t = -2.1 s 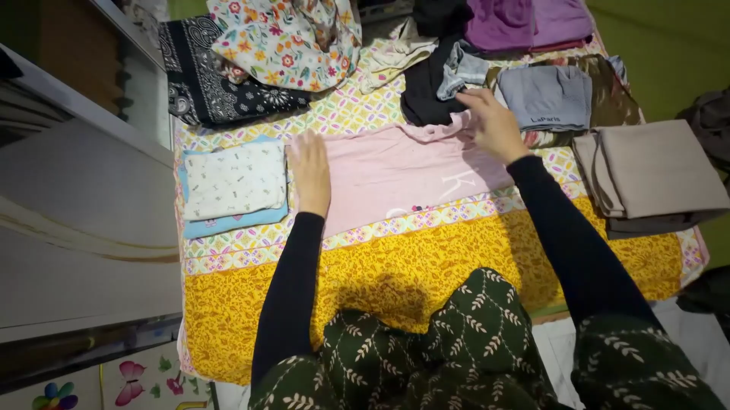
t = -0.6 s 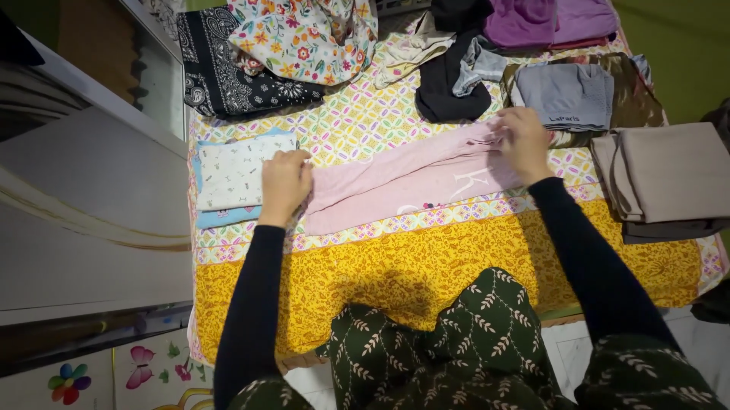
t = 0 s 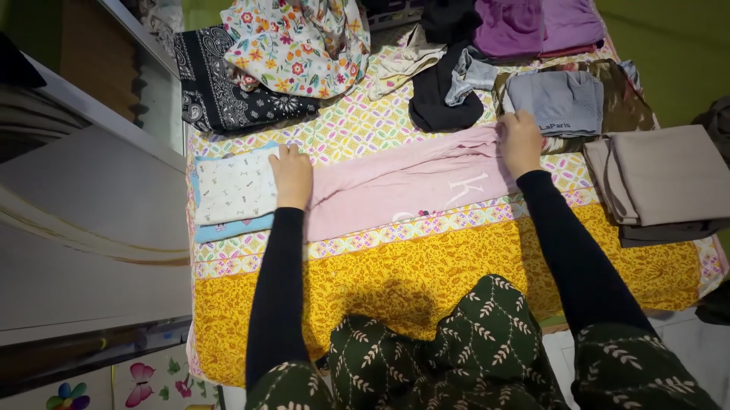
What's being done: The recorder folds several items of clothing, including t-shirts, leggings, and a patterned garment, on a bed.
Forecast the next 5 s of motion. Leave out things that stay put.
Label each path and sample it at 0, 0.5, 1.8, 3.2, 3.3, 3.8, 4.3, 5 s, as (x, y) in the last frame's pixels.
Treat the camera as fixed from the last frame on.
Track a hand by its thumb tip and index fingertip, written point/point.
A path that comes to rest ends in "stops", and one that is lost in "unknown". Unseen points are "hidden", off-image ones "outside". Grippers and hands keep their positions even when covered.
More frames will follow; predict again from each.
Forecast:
pink printed t-shirt: (405, 184) (410, 185) (431, 179) (449, 170) (446, 170) (431, 175) (418, 178) (428, 178)
left hand: (304, 164)/(302, 163) (369, 188)/(342, 159) (374, 159)/(347, 148) (476, 167)/(455, 136) (467, 167)/(448, 141) (411, 147)/(406, 144) (397, 150)/(392, 144) (416, 154)/(415, 140)
right hand: (503, 123)/(503, 123) (443, 175)/(456, 143) (463, 168)/(478, 139) (497, 143)/(500, 145) (494, 141)/(495, 145) (448, 142)/(444, 132) (433, 156)/(431, 138) (438, 154)/(432, 138)

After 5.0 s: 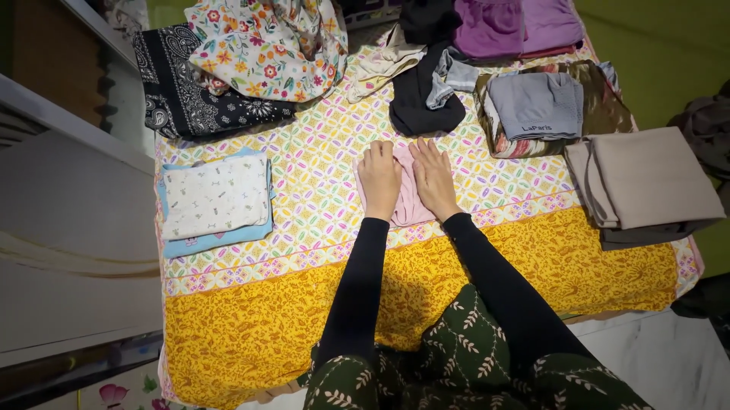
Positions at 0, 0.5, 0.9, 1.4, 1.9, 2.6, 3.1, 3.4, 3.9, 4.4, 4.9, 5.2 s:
pink printed t-shirt: (406, 186) (402, 187) (402, 185) (400, 187) (328, 165) (206, 179) (211, 198) stops
left hand: (393, 162)/(391, 147) (356, 154)/(357, 145) (391, 179)/(369, 153) (369, 187)/(355, 181) (322, 163)/(336, 158) (174, 197)/(181, 185) (150, 216)/(131, 200) (218, 189)/(198, 170) (187, 202)/(164, 185) (189, 201)/(169, 184) (190, 200)/(166, 181) (221, 176)/(203, 155)
right hand: (415, 161)/(410, 143) (414, 163)/(411, 144) (419, 163)/(423, 143) (438, 171)/(433, 168) (327, 200)/(315, 186) (242, 171)/(234, 161) (252, 173)/(239, 178) (244, 189)/(238, 177) (245, 198)/(250, 178) (205, 210)/(201, 176) (288, 191)/(289, 158) (341, 174)/(346, 141)

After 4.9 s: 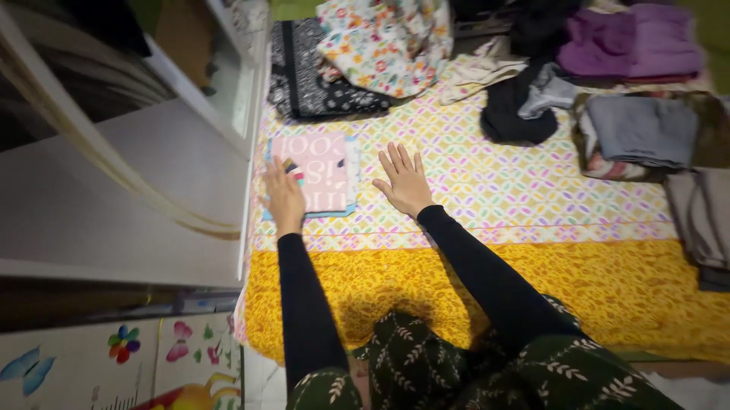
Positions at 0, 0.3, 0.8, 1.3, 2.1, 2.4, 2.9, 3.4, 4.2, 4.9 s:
black pants: (511, 105) (511, 105) (511, 105) (513, 101) (503, 115) (516, 120) (474, 177) (427, 170) (433, 192) (477, 144)
pale white-gray sock: hidden hidden hidden hidden hidden hidden hidden (524, 200) (472, 128) hidden
left hand: (293, 173)/(276, 154) (324, 157)/(313, 136) (444, 173)/(430, 146) (448, 169)/(433, 143) (442, 168)/(429, 144) (440, 169)/(425, 145) (426, 141)/(425, 135) (302, 148)/(278, 136) (391, 122)/(378, 109) (459, 141)/(443, 129)
right hand: (375, 180)/(381, 150) (426, 172)/(436, 143) (521, 157)/(533, 149) (498, 147)/(498, 143) (506, 145)/(536, 106) (539, 65)/(543, 62) (515, 120)/(510, 118) (514, 169)/(517, 153) (466, 157)/(461, 144) (563, 85)/(555, 69)

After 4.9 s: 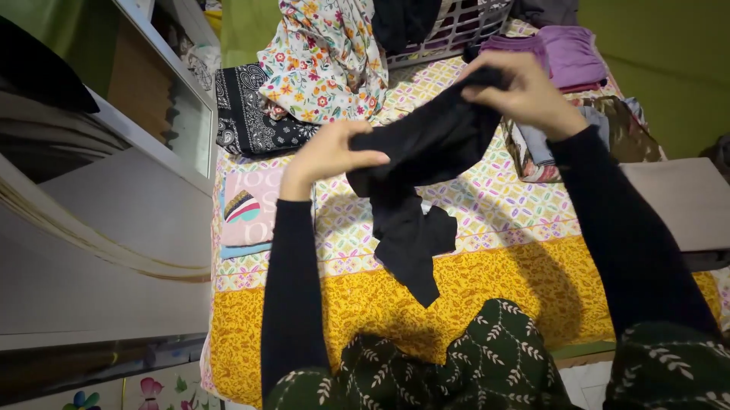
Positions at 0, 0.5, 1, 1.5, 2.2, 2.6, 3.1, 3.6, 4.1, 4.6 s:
black pants: (416, 159) (412, 151) (445, 127) (446, 51) (508, 131) (475, 95) (424, 105) (434, 174) (450, 170) (462, 159)
left hand: (385, 161)/(370, 151) (394, 55)/(381, 55) (421, 110)/(411, 89) (329, 118)/(313, 93) (437, 144)/(463, 160) (354, 59)/(358, 60) (231, 87)/(202, 70) (399, 148)/(410, 122) (359, 144)/(360, 136) (343, 241)/(335, 232)
right hand: (469, 101)/(460, 88) (467, 137)/(451, 146) (487, 72)/(475, 43) (698, 55)/(676, 35) (599, 61)/(564, 39) (612, 60)/(616, 20) (593, 44)/(597, 33) (542, 136)/(536, 128) (493, 156)/(493, 139) (378, 205)/(372, 200)

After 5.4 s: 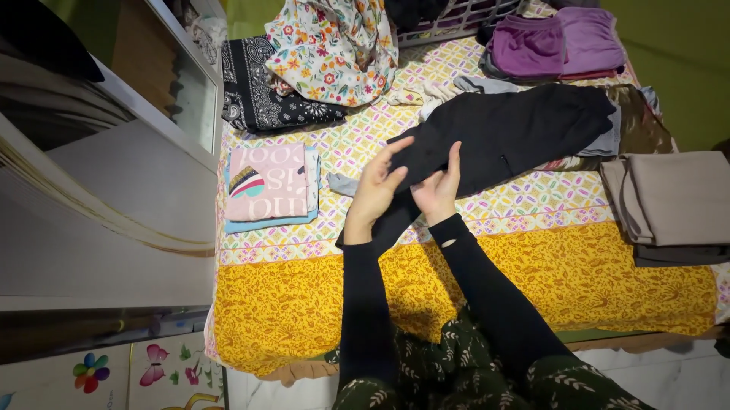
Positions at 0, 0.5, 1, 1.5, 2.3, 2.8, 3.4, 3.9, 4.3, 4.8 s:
black pants: (479, 142) (475, 143) (483, 143) (493, 148) (477, 154) (480, 153) (473, 152) (466, 152) (456, 155) (461, 151)
gray sock: (341, 183) (353, 184) (414, 46) (428, 61) stops
left hand: (409, 174)/(412, 139) (347, 195)/(347, 175) (429, 130)/(409, 116) (351, 158)/(351, 154) (321, 191)/(321, 181) (331, 203)/(325, 191) (305, 148)/(302, 147) (276, 130)/(265, 140) (246, 131)/(249, 149) (265, 192)/(260, 153)
right hand: (459, 142)/(426, 133) (576, 127)/(567, 117) (572, 130)/(565, 117) (632, 133)/(628, 118) (601, 127)/(597, 120) (599, 131)/(597, 121) (604, 127)/(601, 114) (673, 113)/(654, 89) (648, 110)/(628, 91) (680, 54)/(653, 42)

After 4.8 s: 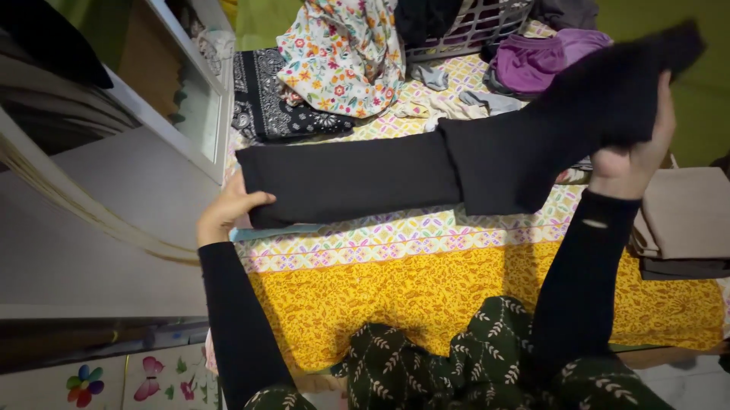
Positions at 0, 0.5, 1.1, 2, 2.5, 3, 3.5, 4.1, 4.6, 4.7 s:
black pants: (462, 162) (414, 168) (400, 180) (409, 181) (428, 150) (394, 185) (394, 182) (402, 182) (397, 183) (394, 185)
left hand: (271, 198)/(267, 161) (253, 196)/(268, 192) (274, 216)/(255, 203) (370, 217)/(371, 195) (235, 199)/(234, 190) (242, 171)/(237, 185) (267, 195)/(237, 195) (265, 198)/(272, 178) (258, 171)/(249, 169) (262, 182)/(249, 184)
right hand: (664, 74)/(640, 63) (271, 158)/(267, 163) (460, 208)/(438, 181) (560, 151)/(550, 134) (622, 82)/(624, 79) (527, 129)/(546, 106) (418, 197)/(417, 169) stops

